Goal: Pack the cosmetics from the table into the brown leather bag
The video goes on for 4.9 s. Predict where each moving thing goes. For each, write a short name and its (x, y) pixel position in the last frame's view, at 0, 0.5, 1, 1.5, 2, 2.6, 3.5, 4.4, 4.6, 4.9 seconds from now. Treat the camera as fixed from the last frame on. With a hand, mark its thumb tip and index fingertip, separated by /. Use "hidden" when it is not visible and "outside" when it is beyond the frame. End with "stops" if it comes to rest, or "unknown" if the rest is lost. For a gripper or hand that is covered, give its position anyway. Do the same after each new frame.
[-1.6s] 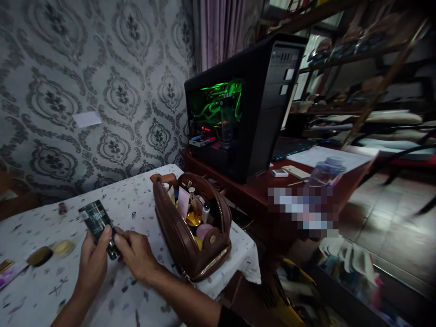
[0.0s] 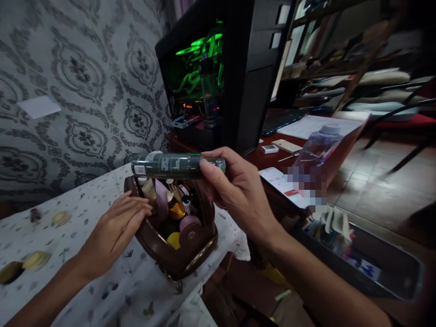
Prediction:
dark green bottle: (177, 166) (160, 186) (151, 186) (144, 186) (150, 185) (156, 183) (154, 188) (153, 185) stops
left hand: (142, 215)/(154, 216) (129, 216)/(139, 217) (129, 218)/(140, 213) (131, 219)/(143, 212) (148, 186)/(144, 183) (155, 183)/(155, 181) (150, 190)/(158, 181) (152, 197)/(166, 191) (144, 204)/(155, 185) (110, 226)/(114, 209)
right hand: (202, 160)/(197, 160) (153, 192)/(159, 187) (146, 199)/(143, 198) (142, 191)/(139, 180) (159, 187)/(157, 185) (160, 186)/(158, 183) (159, 186)/(158, 182) (166, 179)/(168, 184) (163, 180)/(164, 186) (127, 214)/(127, 221)

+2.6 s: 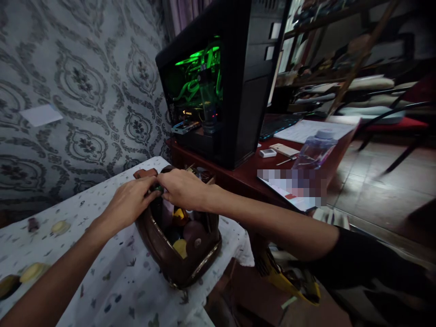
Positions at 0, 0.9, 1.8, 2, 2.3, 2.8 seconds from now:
left hand: (158, 189)/(158, 187) (154, 196)/(161, 187) (157, 204)/(170, 197) (150, 211)/(159, 192) (114, 234)/(117, 216) (58, 258)/(53, 250)
right hand: (164, 192)/(162, 189) (163, 193)/(161, 188) (170, 185)/(172, 190) (167, 186)/(168, 192) (134, 222)/(133, 228) (71, 319)/outside

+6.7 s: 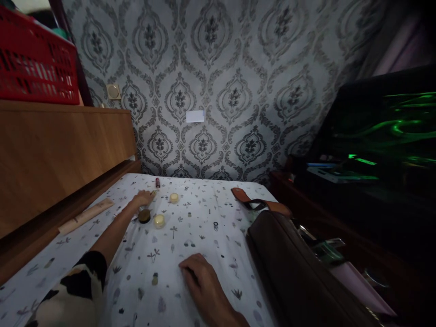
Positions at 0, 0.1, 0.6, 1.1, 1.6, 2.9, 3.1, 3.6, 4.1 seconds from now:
small dark bottle with gold cap: (153, 193) (156, 194) (163, 201) (172, 209) (184, 219) (206, 256) (208, 251) (200, 266) (209, 253)
left hand: (155, 194)/(152, 191) (159, 198)/(156, 195) (171, 213)/(169, 207) (173, 214)/(169, 208) (185, 223)/(179, 219) (207, 267)/(206, 255) (213, 262)/(208, 256) (209, 250)/(204, 255) (208, 250)/(200, 262)
right hand: (187, 269)/(179, 269) (187, 269)/(179, 270) (186, 269)/(179, 270) (185, 269)/(178, 271) (185, 269)/(177, 269) (208, 239)/(204, 254) (212, 240)/(207, 251) (209, 242)/(205, 250) (219, 237)/(218, 251)

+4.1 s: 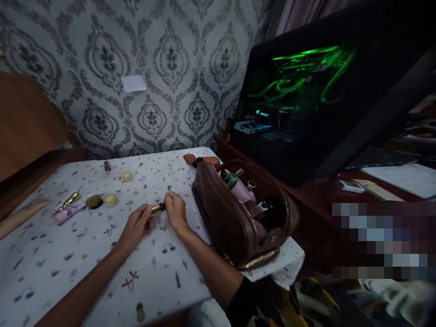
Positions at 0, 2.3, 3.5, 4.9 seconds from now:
small dark bottle with gold cap: (159, 208) (160, 205) (278, 192) hidden
left hand: (154, 205)/(152, 218) (162, 221)/(158, 214) (267, 256)/(268, 229) (259, 261)/(274, 246)
right hand: (167, 194)/(167, 204) (157, 202)/(156, 202) (278, 210)/(284, 193) (283, 230)/(282, 236)

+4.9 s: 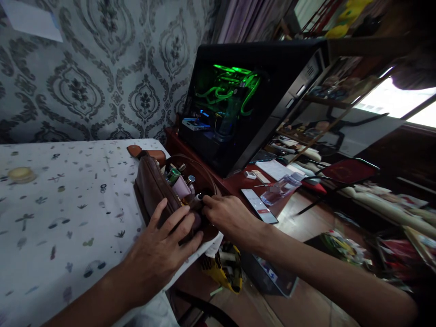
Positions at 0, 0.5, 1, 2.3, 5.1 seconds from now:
left hand: (191, 248)/(203, 232) (190, 248)/(203, 233) (190, 247)/(204, 233) (193, 246)/(204, 232) outside
right hand: (211, 215)/(210, 220) (214, 216)/(210, 219) (206, 209)/(210, 213) (208, 191)/(207, 194) unknown

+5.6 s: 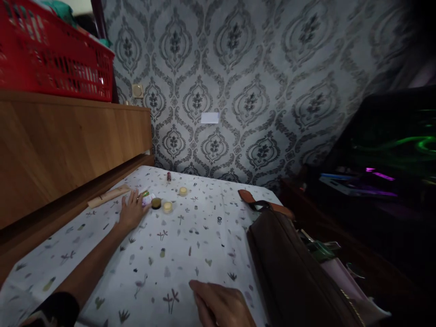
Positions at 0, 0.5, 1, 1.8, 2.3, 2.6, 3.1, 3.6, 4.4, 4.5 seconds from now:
shiny gold tube: (143, 194) (143, 194) (146, 197) (142, 202) (139, 204) (142, 204) (146, 218) (160, 240) (180, 272) (184, 270)
left hand: (149, 204)/(144, 196) (154, 201)/(154, 197) (147, 201)/(147, 196) (139, 201)/(140, 201) (140, 196)/(136, 193) (142, 200)/(140, 195) (144, 225)/(150, 212) (163, 251)/(164, 232) (178, 281)/(182, 269) (181, 278)/(186, 264)
right hand: (203, 293)/(187, 285) (180, 280)/(171, 277) (181, 277)/(172, 277) (181, 278)/(171, 277) (182, 278)/(172, 276) (180, 278)/(171, 277) (181, 279)/(171, 278) (183, 277)/(173, 273) (189, 263)/(185, 275) (191, 260)/(186, 269)

